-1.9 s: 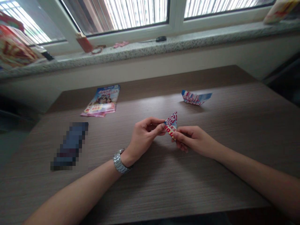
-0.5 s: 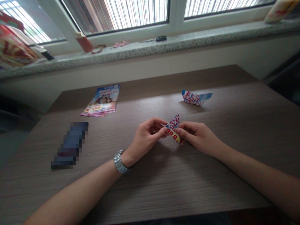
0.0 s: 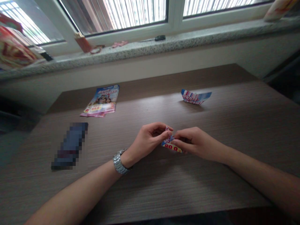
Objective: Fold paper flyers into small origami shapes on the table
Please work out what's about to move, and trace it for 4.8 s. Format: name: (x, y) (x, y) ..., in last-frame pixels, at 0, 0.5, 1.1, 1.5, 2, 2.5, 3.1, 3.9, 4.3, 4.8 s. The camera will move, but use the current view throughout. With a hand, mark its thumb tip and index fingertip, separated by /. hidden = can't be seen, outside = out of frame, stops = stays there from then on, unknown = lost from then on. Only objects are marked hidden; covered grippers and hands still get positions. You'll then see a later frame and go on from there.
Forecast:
small colorful origami flyer: (171, 142) (170, 138) (171, 134) (171, 132) (171, 131) (171, 136) (170, 131) stops
left hand: (173, 133)/(173, 131) (170, 130)/(168, 132) (167, 127)/(166, 131) (163, 124)/(166, 126) (168, 129)/(165, 131) (172, 135)/(171, 135) (167, 130)/(166, 131) (167, 131)/(166, 131) (167, 131)/(167, 131) (168, 131)/(170, 131)
right hand: (172, 144)/(180, 150) (173, 136)/(172, 139) (175, 134)/(175, 135) (176, 132)/(176, 133) (176, 132)/(175, 131) (176, 135)/(177, 138) (178, 131)/(176, 131) (177, 131)/(174, 131) (178, 131)/(176, 133) (179, 129)/(176, 128)

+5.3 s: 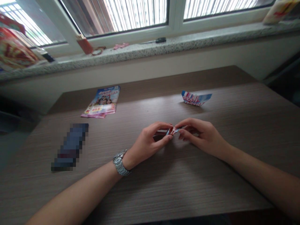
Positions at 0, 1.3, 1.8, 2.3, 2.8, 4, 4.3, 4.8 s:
left hand: (172, 138)/(175, 129) (173, 135)/(170, 126) (171, 134)/(169, 125) (171, 135)/(170, 126) (169, 136)/(173, 128) (170, 130)/(168, 128) stops
right hand: (180, 133)/(176, 130) (173, 139)/(171, 129) (174, 137)/(171, 128) (177, 133)/(172, 125) (179, 131)/(173, 126) (175, 138)/(174, 130) (174, 140)/(172, 137) (174, 138)/(173, 137)

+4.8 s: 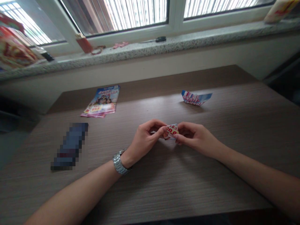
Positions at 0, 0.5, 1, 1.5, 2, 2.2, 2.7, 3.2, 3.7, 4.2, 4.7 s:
small colorful origami flyer: (171, 132) (171, 134) (172, 136) (173, 141) (174, 141) (172, 138) (173, 130) stops
left hand: (168, 129)/(168, 129) (170, 133)/(170, 130) (172, 134)/(171, 134) (174, 135)/(173, 136) (173, 134)/(172, 137) (171, 132)/(170, 135) (170, 132)/(169, 131) (171, 132)/(167, 134) (172, 135)/(169, 135) (172, 135)/(168, 137) (169, 131)/(167, 128)
right hand: (174, 138)/(173, 136) (173, 138)/(172, 137) (174, 139)/(172, 140) (175, 135)/(175, 141) (175, 134)/(178, 142) (174, 135)/(174, 142) (176, 132)/(175, 137) (175, 132)/(175, 137) (176, 133)/(175, 136) (175, 133)/(173, 136) (175, 135)/(173, 134)

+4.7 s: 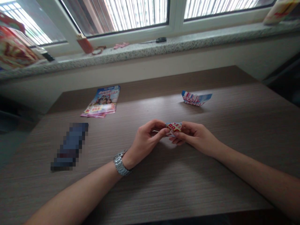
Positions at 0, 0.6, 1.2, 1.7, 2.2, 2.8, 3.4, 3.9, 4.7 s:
left hand: (170, 131)/(167, 128) (169, 132)/(167, 132) (171, 137)/(173, 134) (168, 133)/(168, 132) (161, 127)/(164, 122) (162, 131)/(166, 130) (167, 138)/(171, 133) (166, 137)/(161, 135) (169, 140)/(170, 135)
right hand: (175, 135)/(173, 134) (174, 138)/(173, 134) (176, 136)/(175, 135) (178, 132)/(178, 133) (180, 128)/(179, 127) (181, 130)/(175, 127) (178, 136)/(177, 133) (180, 134)/(181, 132) (177, 138)/(173, 136)

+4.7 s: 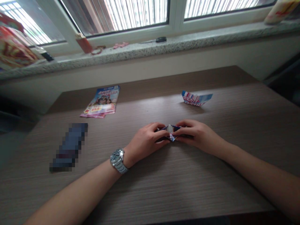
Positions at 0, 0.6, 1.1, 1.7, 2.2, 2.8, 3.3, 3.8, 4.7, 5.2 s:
small colorful origami flyer: (171, 133) (171, 133) (171, 132) (171, 132) (170, 132) (170, 130) (170, 129) (169, 129) stops
left hand: (169, 141)/(170, 136) (167, 139)/(170, 137) (167, 137)/(168, 134) (166, 135)/(167, 133) (166, 132)/(167, 129) (168, 134)/(170, 130) (170, 143)/(172, 130) (170, 144)/(172, 129) (164, 147)/(170, 131) (169, 147)/(172, 131)
right hand: (178, 138)/(173, 137) (177, 138)/(174, 138) (177, 136)/(176, 136) (176, 135)/(175, 132) (175, 132)/(172, 130) (175, 133)/(169, 128) (175, 136)/(169, 126) (173, 148)/(168, 124) (173, 147)/(168, 125) (175, 140)/(166, 125)

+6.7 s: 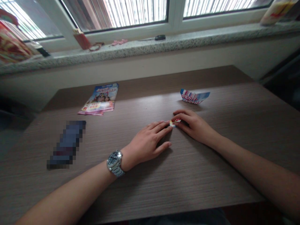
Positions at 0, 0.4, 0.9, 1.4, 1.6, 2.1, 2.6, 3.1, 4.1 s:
small colorful origami flyer: (172, 124) (172, 124) (172, 124) (172, 124) (173, 124) (173, 123) (171, 124) (170, 121) (166, 121)
right hand: (176, 123)/(173, 122) (181, 119)/(177, 120) (178, 123)/(172, 116) (174, 134)/(169, 117) (176, 130)/(172, 114) (178, 128)/(174, 112) (176, 133)/(168, 119) (177, 129)/(170, 116) (174, 138)/(167, 120)

